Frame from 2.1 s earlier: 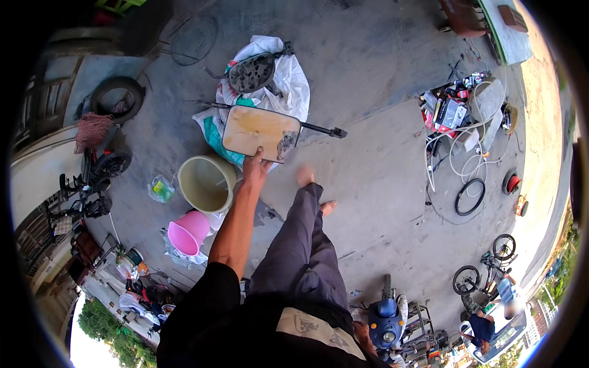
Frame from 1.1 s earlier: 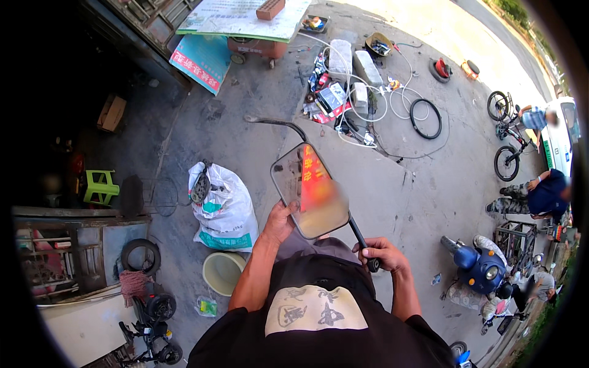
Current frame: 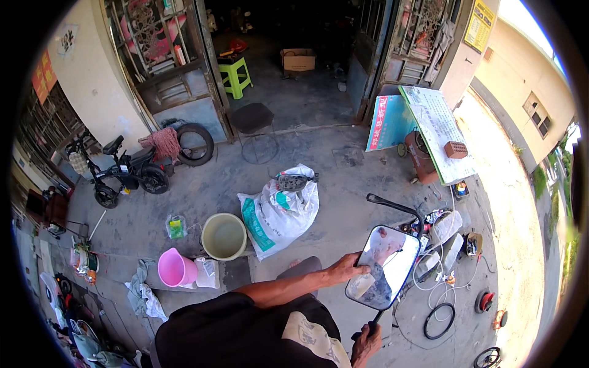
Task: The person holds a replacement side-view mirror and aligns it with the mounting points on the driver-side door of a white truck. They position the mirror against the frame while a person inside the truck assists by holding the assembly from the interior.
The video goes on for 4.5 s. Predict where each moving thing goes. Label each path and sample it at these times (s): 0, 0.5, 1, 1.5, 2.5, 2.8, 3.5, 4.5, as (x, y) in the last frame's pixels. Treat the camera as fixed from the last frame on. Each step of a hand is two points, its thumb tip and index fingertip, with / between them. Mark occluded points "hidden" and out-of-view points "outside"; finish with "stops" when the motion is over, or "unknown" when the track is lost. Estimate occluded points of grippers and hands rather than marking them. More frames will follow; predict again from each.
rectangular side mirror with orange reflector and black arm: (383, 267) (403, 294) (406, 308) (404, 295) (384, 273) (369, 267) (332, 278) (353, 264)
left hand: (369, 271)/(373, 262) (388, 298)/(394, 285) (387, 314)/(391, 306) (375, 312)/(376, 310) (356, 290)/(358, 287) (346, 283)/(350, 280) (318, 210)/(349, 225) (336, 232)/(346, 239)
right hand: (369, 327)/(371, 326) (368, 347)/(369, 346) (365, 357)/(365, 358) (366, 349)/(364, 351) (354, 335)/(356, 334) (359, 337)/(366, 335) (343, 345)/(345, 341) (349, 354)/(359, 329)

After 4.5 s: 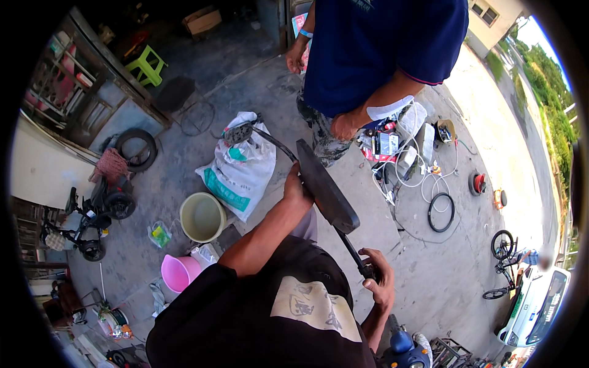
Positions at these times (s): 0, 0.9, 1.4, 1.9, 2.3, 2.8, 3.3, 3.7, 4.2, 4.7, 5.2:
rectangular side mirror with orange reflector and black arm: (327, 187) (353, 185) (303, 204) (297, 200) (347, 175) (361, 174) (360, 170) (370, 164) (330, 179) (326, 167) (357, 179)
left hand: (297, 162)/(311, 164) (311, 170)/(322, 161) (300, 166)/(320, 161) (288, 158)/(321, 152) (305, 157)/(332, 158) (339, 179)/(348, 171) (351, 215)/(361, 210) (352, 217)/(364, 212) (317, 171)/(347, 170) (305, 165)/(328, 171) (325, 175)/(335, 178)
right hand: (362, 283)/(363, 252) (398, 258)/(381, 259) (361, 282)/(364, 279) (359, 266)/(363, 251) (375, 266)/(365, 258) (379, 266)/(367, 258) (382, 260)/(371, 256) (382, 266)/(371, 254) (362, 272)/(364, 265) (359, 251)/(363, 243) (386, 263)/(376, 257)

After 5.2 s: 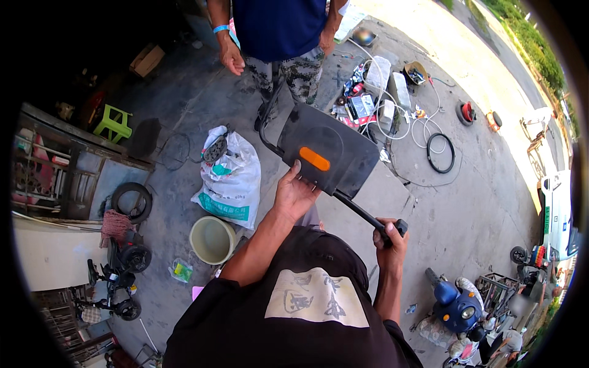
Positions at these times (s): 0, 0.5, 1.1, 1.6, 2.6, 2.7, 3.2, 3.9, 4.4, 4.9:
rectangular side mirror with orange reflector and black arm: (328, 152) (346, 148) (430, 208) (431, 210) (407, 205) (406, 207) (423, 221) (405, 194) (379, 208) (375, 219)
left hand: (295, 160)/(308, 159) (299, 155)/(319, 140) (408, 199)/(425, 182) (418, 185)/(431, 181) (386, 172)/(402, 172) (384, 176)/(401, 173) (411, 191)/(423, 186) (246, 183)/(249, 185) (224, 177)/(228, 184) (219, 167)/(224, 172)
right hand: (388, 224)/(378, 221) (378, 234)/(371, 232) (372, 215)/(368, 219) (370, 209)/(365, 211) (371, 192)/(364, 194) (377, 194)/(363, 195) (385, 200)/(374, 196) (365, 228)/(364, 233) (356, 248)/(356, 250) (357, 257)/(354, 257)

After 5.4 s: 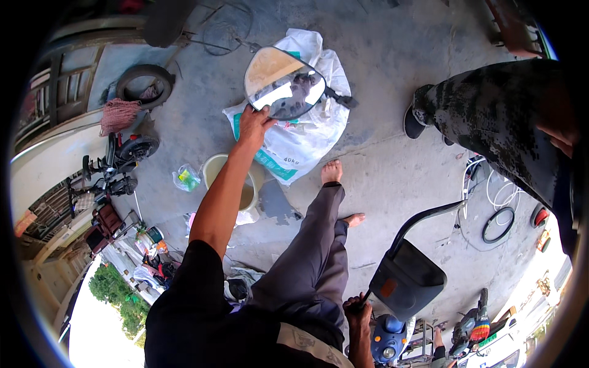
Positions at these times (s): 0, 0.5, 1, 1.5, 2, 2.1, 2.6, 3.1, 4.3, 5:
rectangular side mirror with orange reflector and black arm: (408, 280) (425, 349) outside outside outside outside outside outside (415, 357) (458, 311)
rounded side mirror with mottled back and clamp: (284, 84) (329, 240) (355, 311) (357, 330) (374, 342) (379, 341) (375, 310) (380, 288) (291, 172) (291, 172)
left hand: (267, 107)/(261, 99) (293, 225)/(302, 202) (307, 266)/(323, 239) (329, 308)/(338, 267) (354, 357)/(337, 325) (355, 360)/(345, 329) (343, 321)/(342, 277) (342, 312)/(342, 271) (314, 198)/(319, 193) (400, 336)/(413, 315)
right hand: (365, 295)/(363, 297) (366, 302)/(350, 284) (368, 349)/(351, 338) (352, 365)/(348, 350) (365, 353)/(362, 338) (369, 352)/(365, 336) (376, 358)/(364, 345) (377, 347)/(370, 332) (403, 314)/(395, 318) (403, 314)/(396, 310)

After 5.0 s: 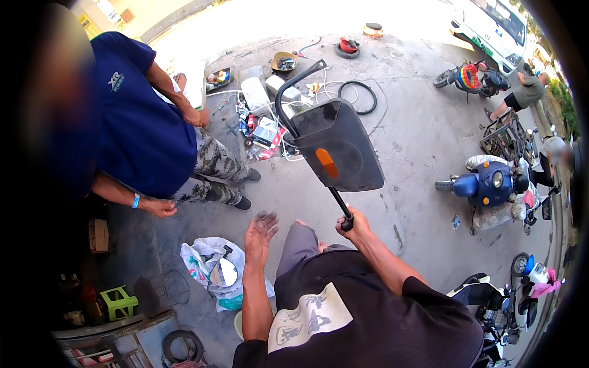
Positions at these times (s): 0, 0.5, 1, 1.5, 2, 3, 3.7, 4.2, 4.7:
rectangular side mirror with orange reflector and black arm: (337, 147) (327, 148) (411, 121) (452, 161) (469, 150) (480, 126) (453, 72) (435, 47) (434, 30)
left hand: (260, 222)/(265, 213) (320, 161)/(321, 156) (399, 125)/(396, 126) (445, 158)/(440, 154) (466, 115)/(469, 126) (481, 99)/(475, 103) (436, 48)/(437, 54) (415, 30)/(417, 33) (418, 14)/(419, 17)
right hand: (347, 204)/(346, 212) (339, 193)/(341, 200) (405, 192)/(388, 193) (448, 178)/(453, 175) (459, 173)/(466, 172) (479, 146)/(483, 144) (459, 85)/(459, 81) (442, 55)/(442, 50) (439, 40)/(440, 37)

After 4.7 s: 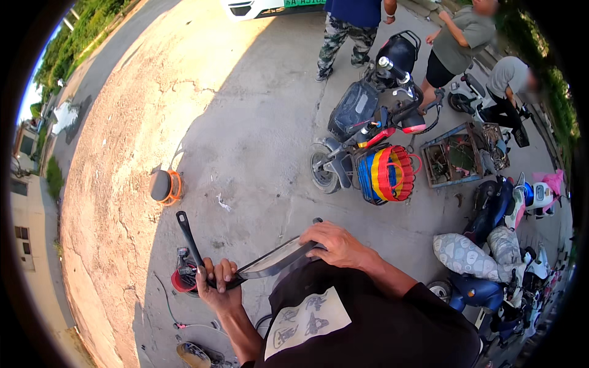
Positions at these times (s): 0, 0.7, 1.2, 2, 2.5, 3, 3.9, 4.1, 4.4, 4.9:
rectangular side mirror with orange reflector and black arm: (276, 259) (251, 100) (283, 47) (333, 4) outside outside outside outside outside outside
left hand: (193, 269)/(209, 278) (194, 79)/(202, 91) (229, 9)/(244, 15) (301, 22)/(301, 26) (337, 0)/(331, 1) outside outside outside outside outside
right hand: (311, 254)/(305, 242) (290, 115)/(286, 103) (286, 56)/(295, 51) outside/(341, 1) outside outside outside outside outside outside

